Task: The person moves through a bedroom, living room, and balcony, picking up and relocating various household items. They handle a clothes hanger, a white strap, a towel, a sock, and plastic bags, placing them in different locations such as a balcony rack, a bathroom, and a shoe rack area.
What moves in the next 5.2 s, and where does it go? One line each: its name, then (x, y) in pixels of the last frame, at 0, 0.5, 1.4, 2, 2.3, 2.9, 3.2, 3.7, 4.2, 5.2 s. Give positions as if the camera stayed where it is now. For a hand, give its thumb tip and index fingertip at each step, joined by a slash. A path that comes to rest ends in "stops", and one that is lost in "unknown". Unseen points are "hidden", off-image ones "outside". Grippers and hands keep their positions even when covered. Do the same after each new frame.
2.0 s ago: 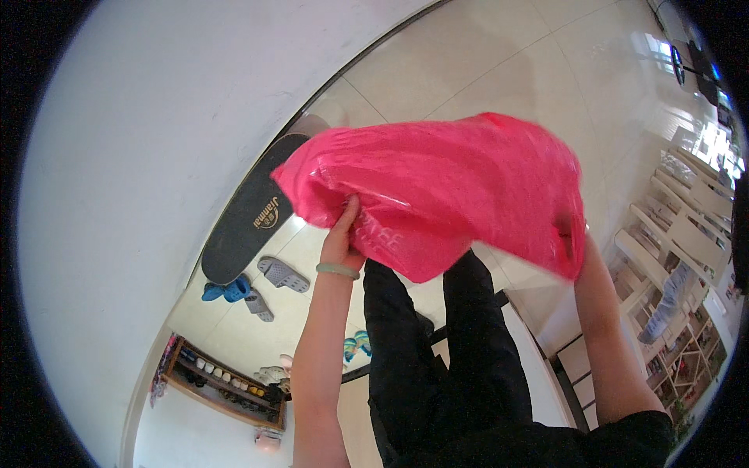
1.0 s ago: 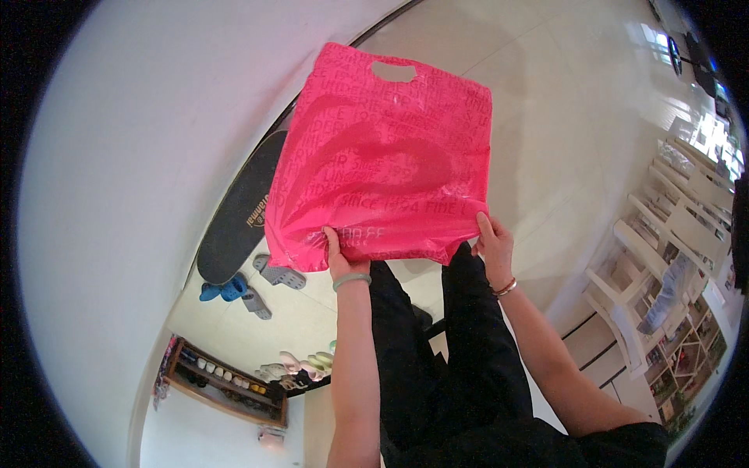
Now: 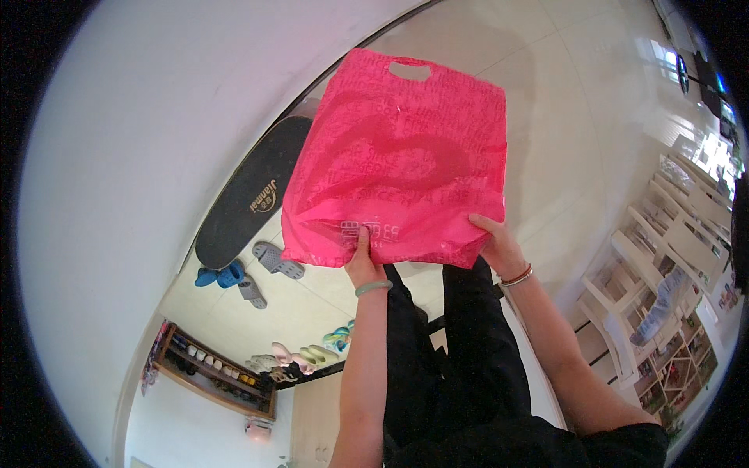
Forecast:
pink plastic shopping bag: (398, 164) (397, 207) (405, 212) (406, 225) (408, 228) (394, 255) (384, 298) (390, 296) (389, 302) (334, 219)
left hand: (361, 229)/(349, 222) (389, 274)/(386, 260) (298, 265)/(296, 257) (281, 252)/(293, 251) (267, 251)/(279, 247) (382, 316)/(358, 284) (371, 365)/(377, 355) (367, 346)/(365, 335) (366, 309)/(377, 310) (306, 263)/(303, 250)
right hand: (476, 215)/(467, 201) (404, 228)/(414, 177) (479, 225)/(472, 201) (514, 210)/(503, 205) (507, 211)/(498, 208) (394, 325)/(410, 275) (389, 336)/(388, 298) (400, 309)/(387, 311) (417, 352)/(378, 325) (344, 259)/(345, 243)

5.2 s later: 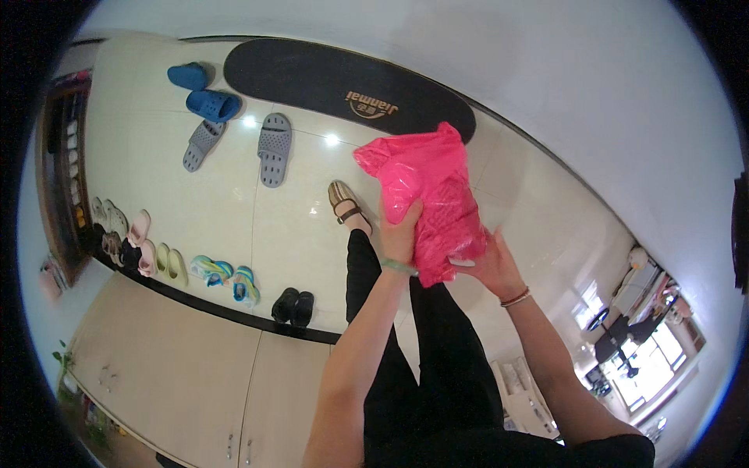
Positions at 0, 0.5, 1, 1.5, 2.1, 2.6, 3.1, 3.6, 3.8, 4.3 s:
pink plastic shopping bag: (431, 193) (418, 117) (386, 156) stops
blue slipper: (188, 76) (188, 76) (188, 76) (188, 76) (200, 72) (195, 87) (198, 79) (226, 73) (228, 72) (217, 85)
left hand: (421, 202)/(399, 184) (396, 141)/(380, 134) (359, 222)/(367, 213) (252, 170)/(262, 160) (190, 148)/(200, 138) (183, 153)/(194, 145) (181, 148)/(193, 139) (179, 150)/(191, 140) (179, 151)/(191, 142) (192, 154)/(204, 145)
right hand: (484, 238)/(463, 224) (471, 125)/(490, 115) (436, 150)/(441, 146) (271, 122)/(277, 125) (209, 74)/(211, 54) (211, 91)/(202, 91) (208, 82)/(201, 82) (237, 91)/(229, 88) (235, 93)/(233, 92) (225, 92)/(228, 91)

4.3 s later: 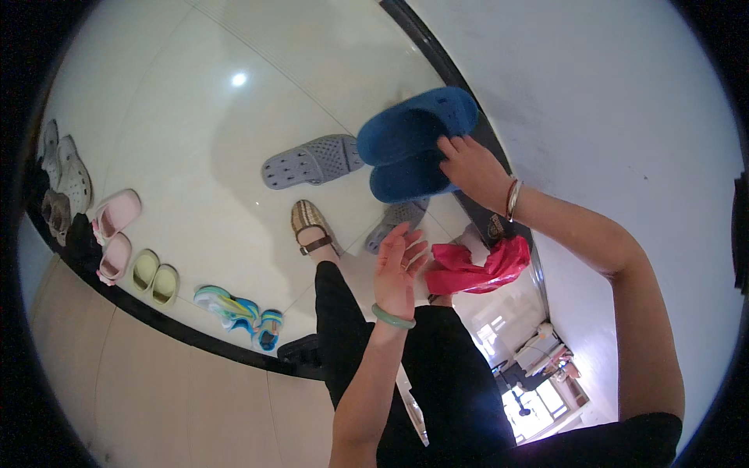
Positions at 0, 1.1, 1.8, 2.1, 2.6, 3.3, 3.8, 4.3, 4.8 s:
blue slipper: (415, 124) (462, 154) stops
blue slipper: (415, 178) (476, 182) stops
left hand: (399, 239)/(404, 225) (343, 282)/(350, 271) (286, 327)/(297, 305) (304, 336)/(322, 282) (368, 409)/(369, 331) (453, 328)/(452, 267) (331, 299)/(359, 247) (398, 289)/(406, 236) (418, 282)/(426, 236)
right hand: (454, 171)/(451, 167) (436, 294)/(428, 286) (465, 291)/(462, 282) (532, 249)/(456, 224) (642, 280)/(570, 253) (574, 261)/(510, 237) (507, 255)/(431, 235) (558, 237)/(483, 217) (563, 241)/(491, 226)

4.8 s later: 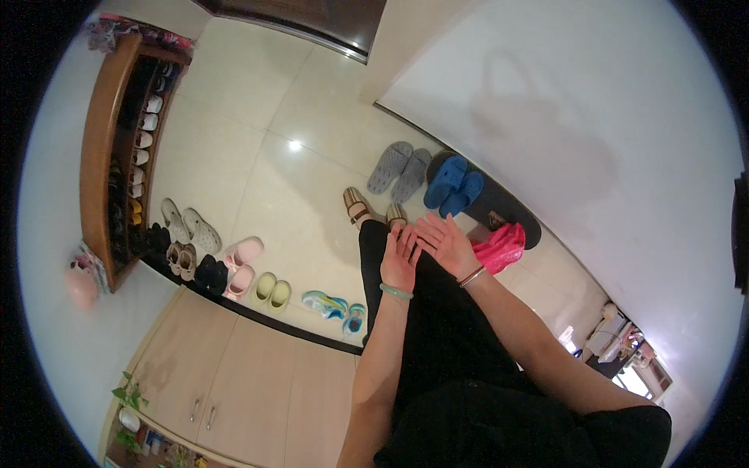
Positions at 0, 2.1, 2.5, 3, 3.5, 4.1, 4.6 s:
left hand: (388, 235)/(398, 224) (343, 216)/(356, 206) (324, 221)/(339, 209) (279, 218)/(292, 202) (192, 219)/(203, 200) (176, 316)/(176, 303) (170, 332)/(170, 319)
right hand: (451, 213)/(425, 215) (414, 192)/(392, 198) (372, 172)/(352, 180) (303, 159)/(293, 176) (190, 155)/(195, 177) (121, 257)/(135, 268) (121, 302)/(134, 311)

